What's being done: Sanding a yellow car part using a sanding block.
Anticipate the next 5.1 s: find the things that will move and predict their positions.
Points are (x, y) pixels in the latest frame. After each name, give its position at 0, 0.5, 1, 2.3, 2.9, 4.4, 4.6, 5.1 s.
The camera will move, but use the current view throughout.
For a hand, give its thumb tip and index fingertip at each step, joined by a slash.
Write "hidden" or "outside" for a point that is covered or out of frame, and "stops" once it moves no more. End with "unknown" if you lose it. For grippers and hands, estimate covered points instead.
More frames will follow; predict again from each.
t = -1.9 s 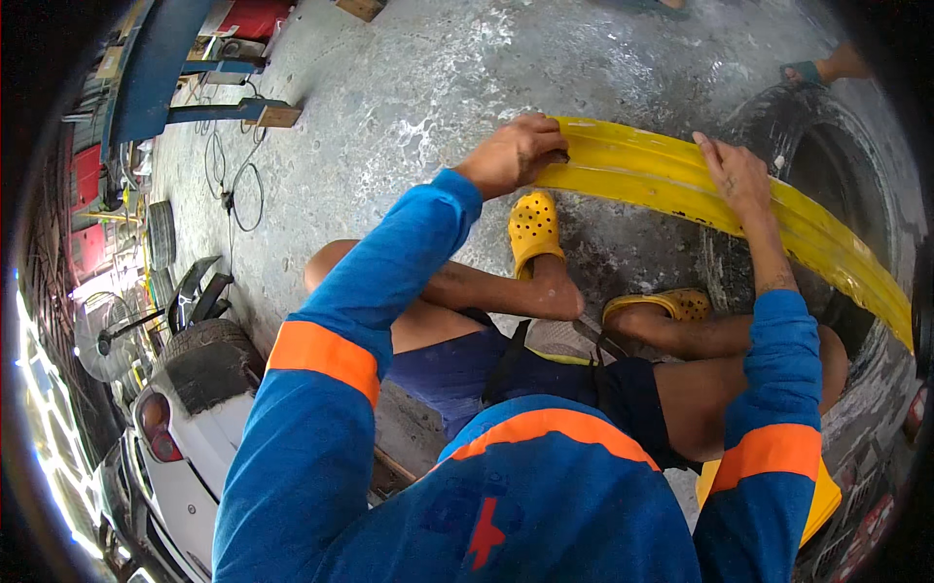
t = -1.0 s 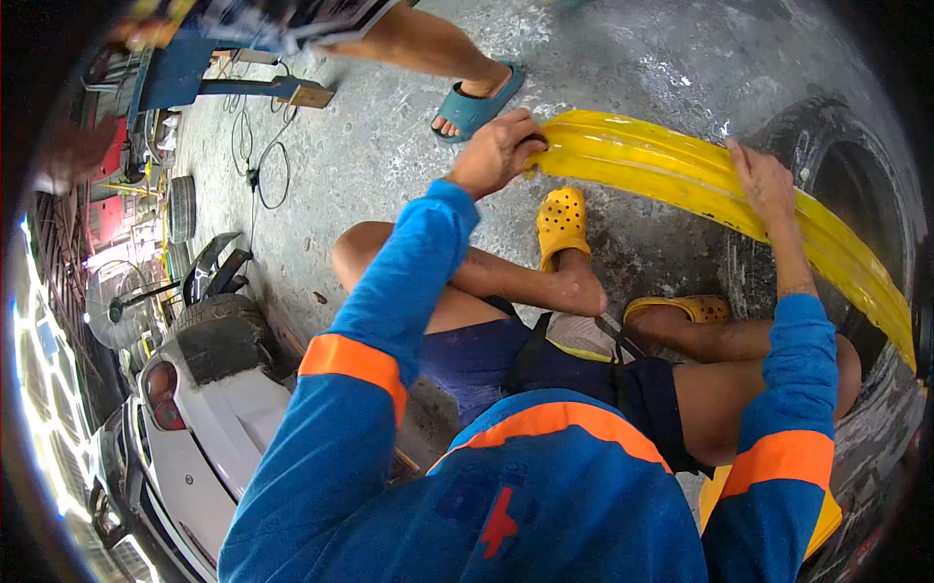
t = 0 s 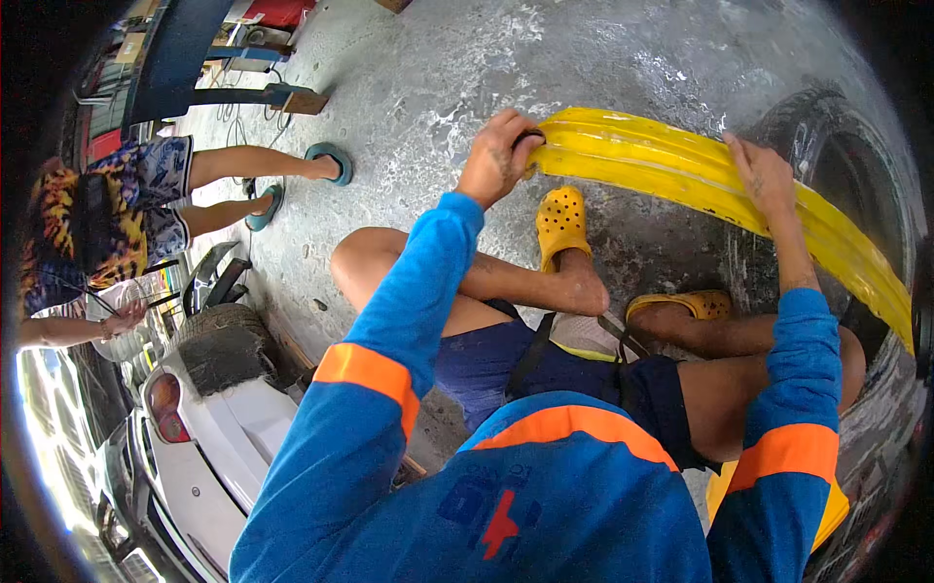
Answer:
black sanding block: (528, 138) (530, 132) (525, 138) (506, 132) (523, 150) (550, 158) (541, 157) (531, 158)
left hand: (529, 142)/(527, 135) (530, 131)/(532, 124) (533, 138)/(532, 132) (516, 135)/(515, 121) (519, 152)/(536, 143) (518, 155)/(554, 149) (531, 154)/(564, 147) (514, 152)/(548, 145)

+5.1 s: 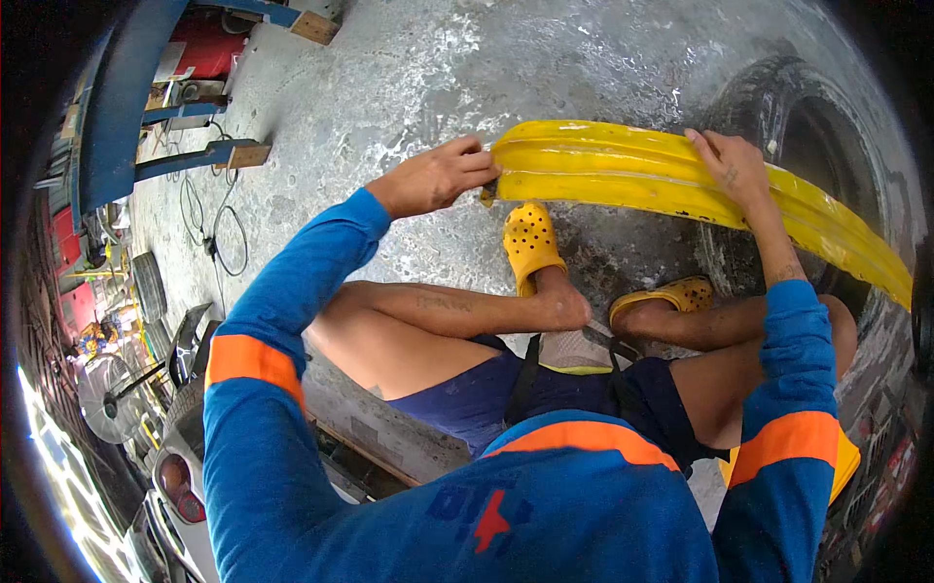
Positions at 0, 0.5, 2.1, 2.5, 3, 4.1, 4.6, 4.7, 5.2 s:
long curved yellow car part: (686, 176) (687, 177) (747, 188) (765, 198) (761, 203) (779, 212) stops
black sanding block: (489, 187) (493, 180) hidden (598, 158) (586, 167) stops
left hand: (470, 184)/(505, 171) (469, 181)/(502, 167) (651, 179)/(665, 167) (613, 165)/(602, 156) (602, 167)/(587, 160) stops
right hand: (690, 134)/(709, 151) (691, 134)/(706, 149) (681, 121)/(688, 139) (708, 121)/(698, 117) (788, 158)/(794, 147) (831, 218)/(837, 216) (826, 221)/(829, 221) (823, 218)/(827, 218) (812, 221)/(815, 223)

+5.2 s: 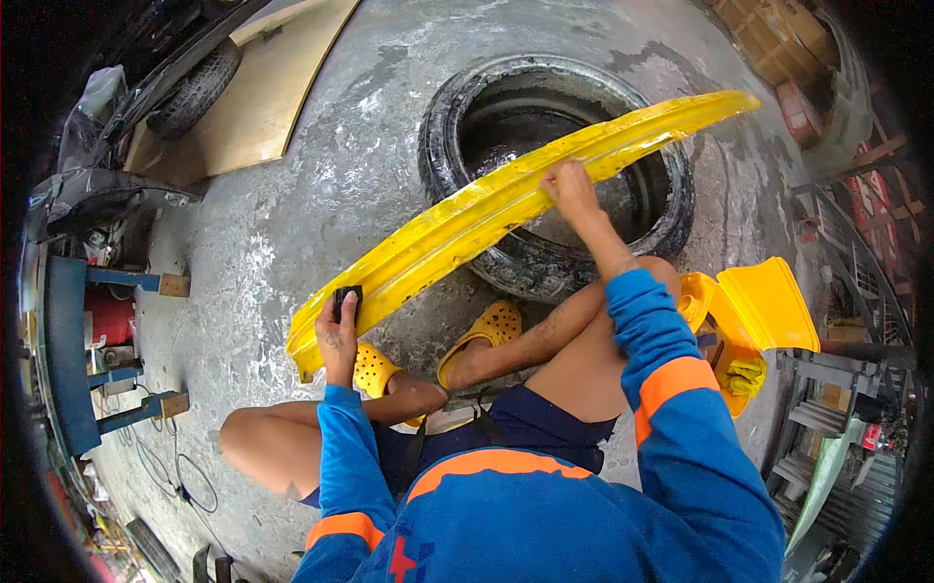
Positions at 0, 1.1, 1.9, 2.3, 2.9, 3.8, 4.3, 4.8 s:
long curved yellow car part: (499, 201) (496, 204) (496, 205) (506, 201) (508, 200) (479, 217) (474, 219) (492, 214)
right hand: (552, 175)/(556, 173) (585, 168)/(590, 168) (578, 174)/(580, 170) (598, 149)/(603, 149) (585, 153)/(589, 153) (443, 160)/(445, 147) (447, 144)/(446, 127) (524, 143)/(550, 150)

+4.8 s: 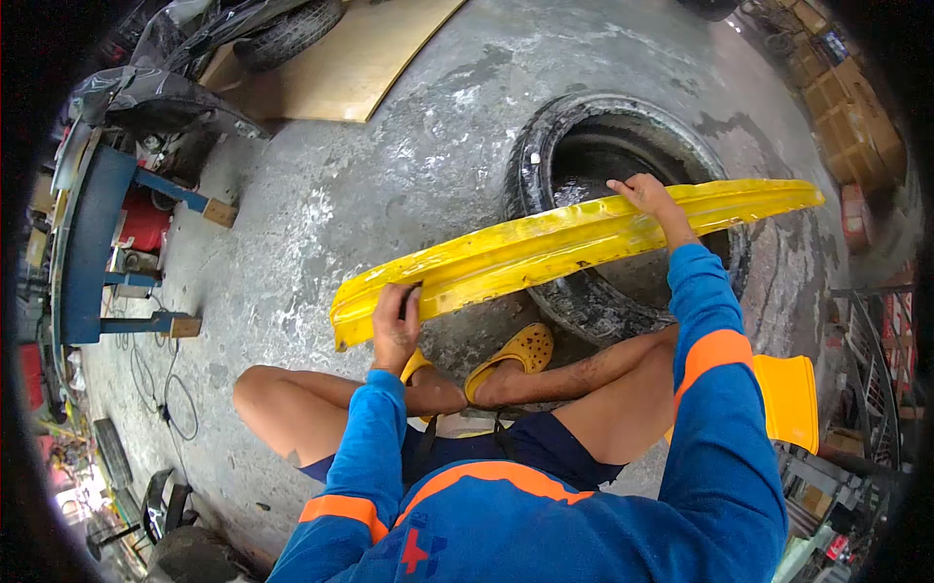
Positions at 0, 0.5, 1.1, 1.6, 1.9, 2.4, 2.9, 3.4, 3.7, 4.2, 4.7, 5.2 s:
long curved yellow car part: (562, 242) (525, 240) (535, 244) (549, 242) (560, 240) (560, 240) (560, 240) (573, 240) (568, 242) (518, 256) (525, 257) (536, 252)
black sanding block: (409, 297) (314, 296) (338, 288) (431, 304) (434, 314) (659, 260) (528, 247) (551, 271) (510, 271) (433, 272) (483, 288) (548, 280)
left hand: (417, 291)/(414, 286) (319, 291)/(318, 287) (337, 279)/(339, 276) (435, 295)/(440, 287) (446, 308)/(448, 299) (663, 270)/(663, 261) (534, 257)/(543, 243) (556, 280)/(573, 262) (555, 281)/(569, 259) (423, 288)/(434, 272) (488, 300)/(505, 280) (514, 304)/(529, 279)
right hand: (610, 183)/(630, 197) (552, 179)/(573, 192) (772, 335)/(764, 327) (681, 401)/(681, 396) (688, 392)/(685, 389) (780, 348)/(770, 336) (642, 204)/(648, 183) (629, 223)/(641, 199) (632, 223)/(642, 195) (637, 220)/(647, 194) stops

